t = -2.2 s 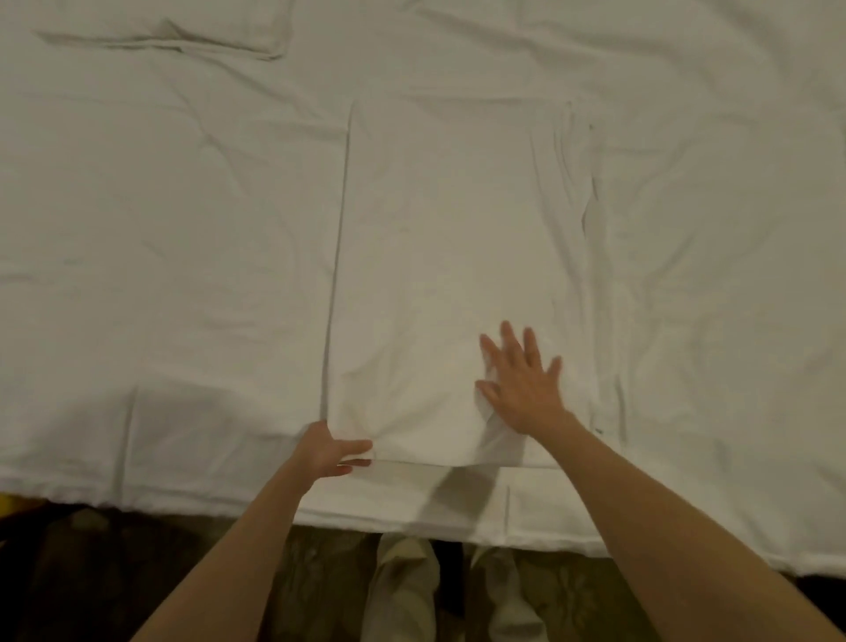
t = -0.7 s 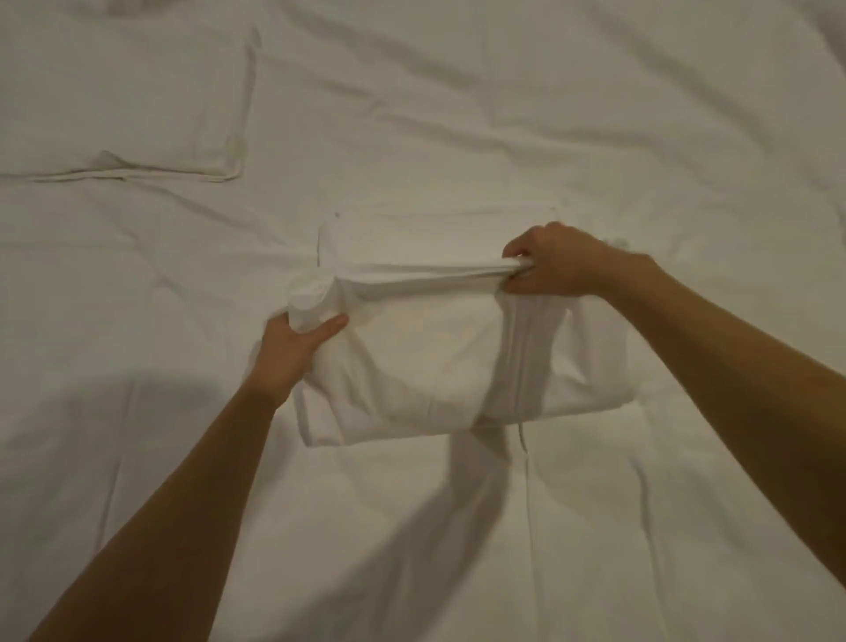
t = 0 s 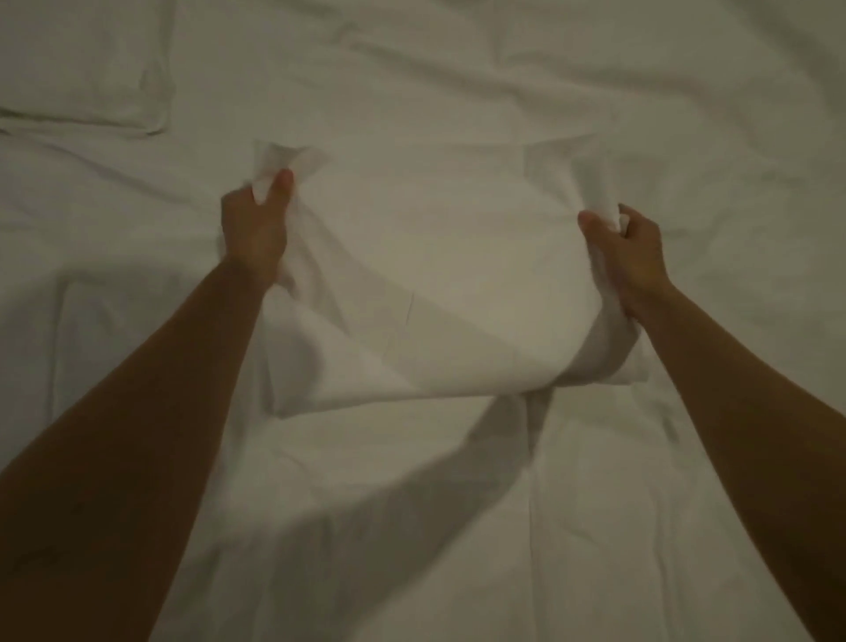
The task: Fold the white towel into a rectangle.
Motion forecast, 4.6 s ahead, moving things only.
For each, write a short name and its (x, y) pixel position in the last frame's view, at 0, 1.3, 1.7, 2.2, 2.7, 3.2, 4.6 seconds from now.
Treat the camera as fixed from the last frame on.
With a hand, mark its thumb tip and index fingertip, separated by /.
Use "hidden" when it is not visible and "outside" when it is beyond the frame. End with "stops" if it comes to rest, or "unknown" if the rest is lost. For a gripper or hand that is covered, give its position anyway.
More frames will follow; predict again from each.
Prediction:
folded white towel: (447, 271) (447, 307) (451, 289) (447, 299) (456, 292) (460, 296) hidden
left hand: (284, 169)/(280, 189) (316, 330)/(292, 325) (292, 273)/(279, 273) (425, 282)/(422, 242) (349, 229)/(326, 191) (345, 322)/(317, 307) unknown
right hand: (582, 217)/(579, 225) (582, 298)/(597, 313) (612, 247)/(604, 267) (442, 278)/(441, 235) (578, 231)/(606, 209) (564, 283)/(585, 287) unknown

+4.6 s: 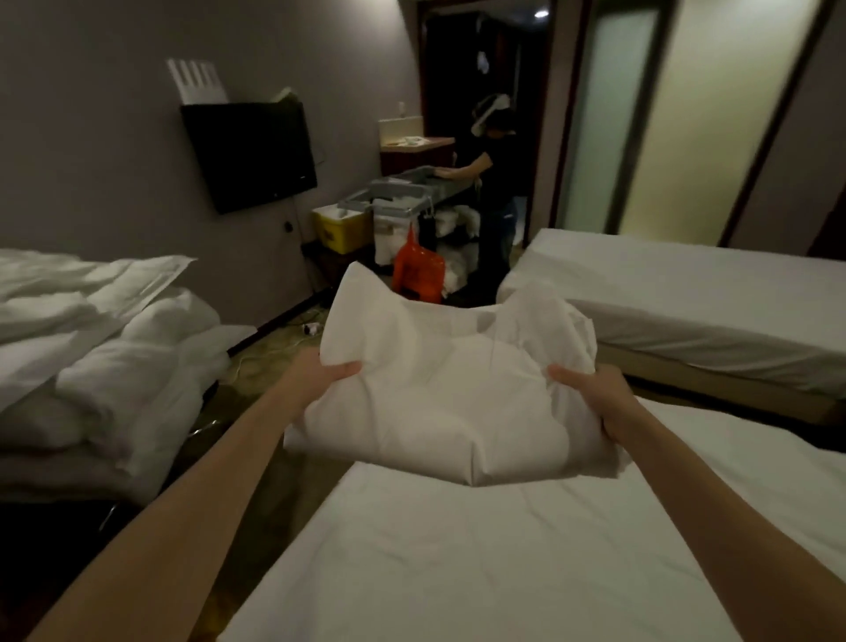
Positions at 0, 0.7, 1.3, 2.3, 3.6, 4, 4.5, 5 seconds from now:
folded white towel: (456, 384) (276, 363) (280, 346) (336, 318) (402, 318) (466, 330) (496, 371) (522, 382)
left hand: (365, 357)/(342, 351) (186, 344)/(181, 343) (212, 325)/(210, 322) (312, 287)/(321, 289) (393, 291)/(399, 295) (454, 306)/(457, 311) (472, 356)/(473, 364) (486, 377)/(483, 387)
right hand: (544, 365)/(559, 372) (344, 342)/(371, 342) (339, 325)/(367, 328) (362, 324)/(388, 341) (422, 330)/(433, 346) (492, 339)/(502, 354) (524, 384)/(534, 395) (568, 387)/(578, 394)

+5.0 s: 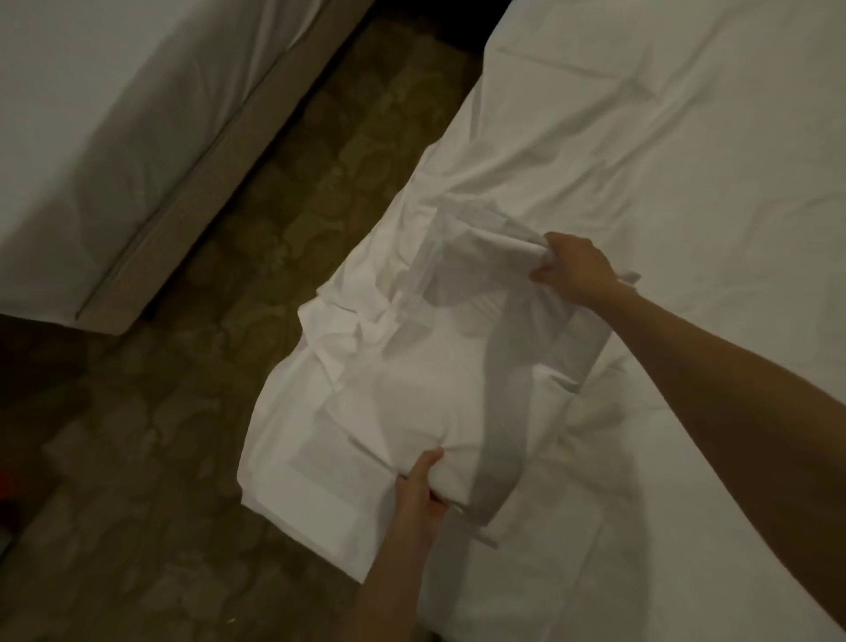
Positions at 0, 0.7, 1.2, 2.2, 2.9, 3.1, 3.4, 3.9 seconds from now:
folded white towel: (473, 364) (477, 366) (478, 369) (482, 372) (498, 449) (495, 445) (578, 490) (832, 605)
folded white linen: (478, 532) (478, 532) (478, 532) (433, 499) (436, 589) (438, 587) outside outside
left hand: (452, 452)/(444, 447) (461, 456)/(460, 463) (463, 467)/(460, 476) (429, 384)/(388, 378) (446, 441)/(413, 419) (439, 442)/(418, 427) (521, 494)/(495, 465) (784, 599)/(729, 552)
right hand: (530, 274)/(543, 258) (535, 277)/(568, 277) (559, 286)/(593, 286) (519, 412)/(532, 415) (549, 469)/(544, 479) (552, 458)/(570, 452) (642, 502)/(663, 478) outside

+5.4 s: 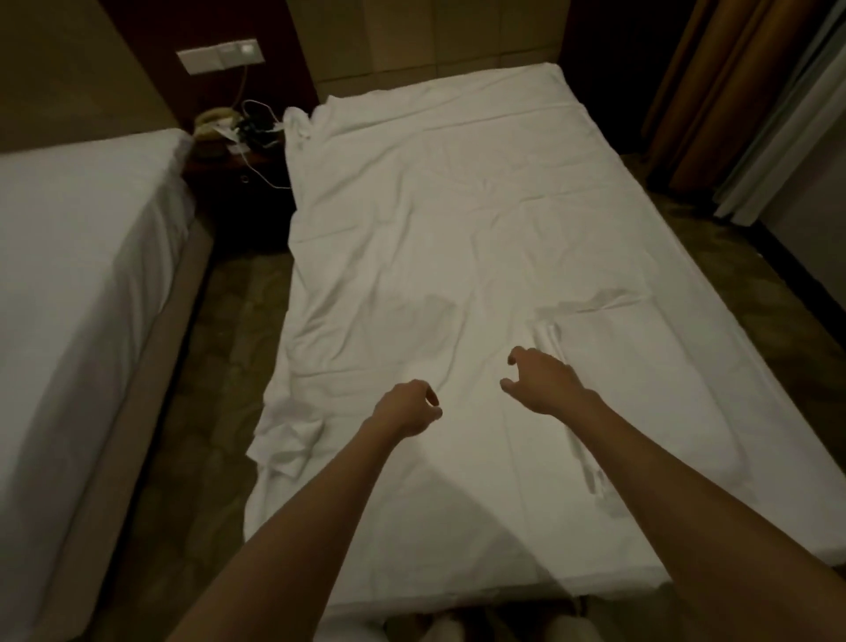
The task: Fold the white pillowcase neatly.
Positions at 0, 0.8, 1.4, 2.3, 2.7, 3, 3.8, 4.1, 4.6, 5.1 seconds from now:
large white sheet: (482, 278) (482, 278) (482, 278) (482, 278) (482, 278) (482, 278) (431, 331) (429, 340) (417, 349) (416, 358)
left hand: (435, 409)/(433, 403) (280, 422)/(282, 415) (148, 467)/(157, 462) (210, 441)/(223, 433) (251, 434)/(278, 417) (284, 418)/(314, 399) (244, 376)/(273, 369) (254, 382)/(271, 378) (260, 371)/(279, 359) (260, 417)/(285, 409)
right hand: (500, 375)/(512, 356) (344, 445)/(364, 411) (186, 512)/(224, 480) (214, 491)/(241, 493) (253, 457)/(284, 478) (270, 453)/(286, 460) (286, 394)/(284, 392) (238, 385)/(279, 399) (213, 491)/(245, 488) (219, 597)/(226, 602)

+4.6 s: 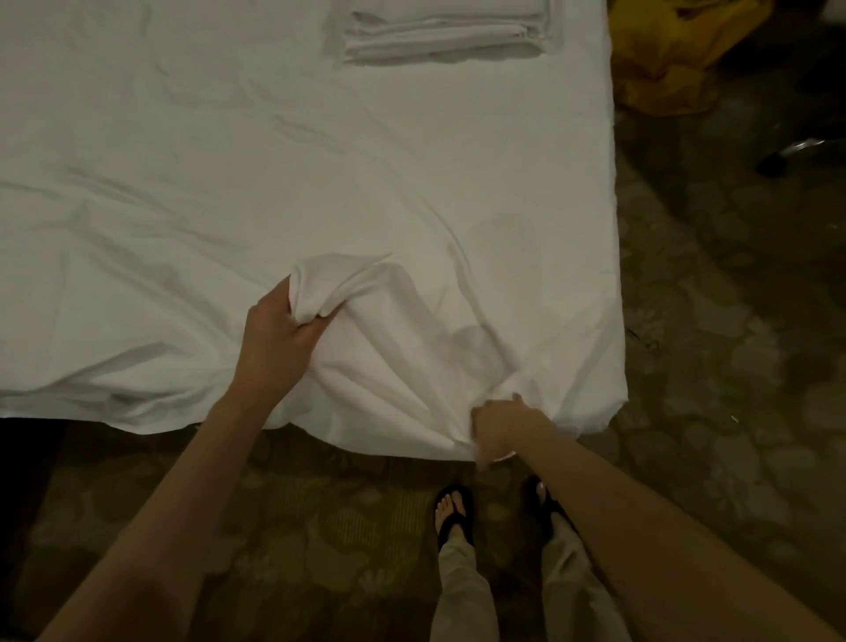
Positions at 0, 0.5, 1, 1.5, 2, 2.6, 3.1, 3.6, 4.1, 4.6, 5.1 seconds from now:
large white sheet: (317, 232) (352, 227) (370, 213) (353, 202) (398, 199) (397, 195) (423, 165) (430, 184) (444, 195) (440, 191) (442, 212)
left hand: (335, 298)/(320, 271) (424, 295)/(414, 269) (428, 301)/(445, 327) (316, 360)/(322, 358) (292, 223)/(285, 236) (342, 135)/(337, 160) (384, 82)/(382, 93) (424, 125)/(416, 135) (441, 104)/(432, 111) (502, 239)/(493, 210) (533, 368)/(529, 315)
right hand: (480, 461)/(476, 424) (603, 451)/(603, 451) (477, 331)/(476, 310) (521, 237)/(522, 286) (567, 206)/(567, 236) (542, 250)/(540, 255) (614, 163)/(611, 169) (571, 159)/(573, 180) (600, 162)/(595, 177) (591, 260)/(590, 278) (580, 341)/(585, 350)

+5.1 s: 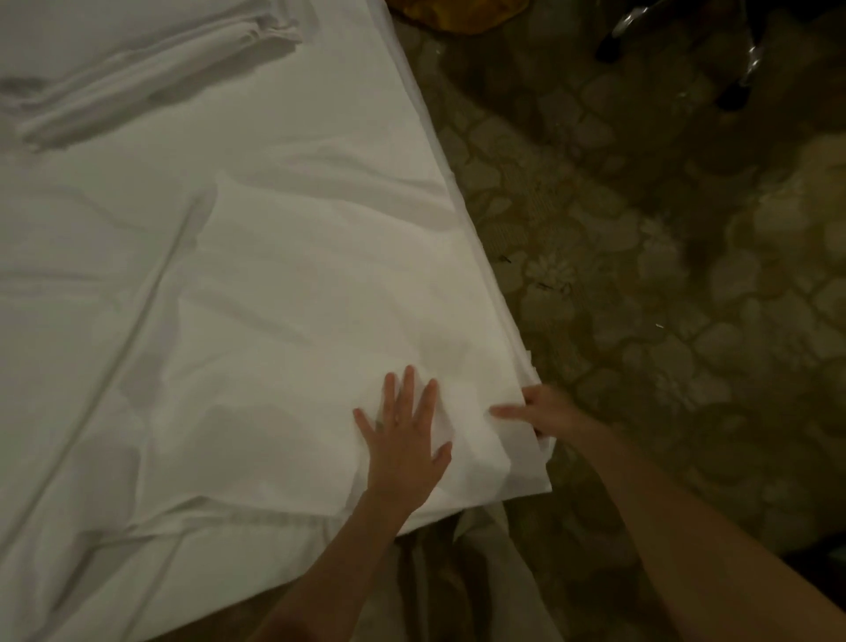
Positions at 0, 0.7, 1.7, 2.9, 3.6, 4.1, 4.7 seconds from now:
large white sheet: (264, 324) (257, 348) (204, 384) (193, 281) (192, 294) (106, 333) outside
left hand: (452, 456)/(424, 391) (403, 486)/(388, 402) (343, 472)/(343, 462) (112, 214)/(112, 222) (153, 230)/(149, 213) (128, 402)/(80, 350) outside
right hand: (488, 410)/(498, 408) (539, 462)/(547, 456) (539, 474)/(549, 444) (420, 123)/(427, 124) (360, 168)/(376, 121) (300, 480)/(285, 414) outside

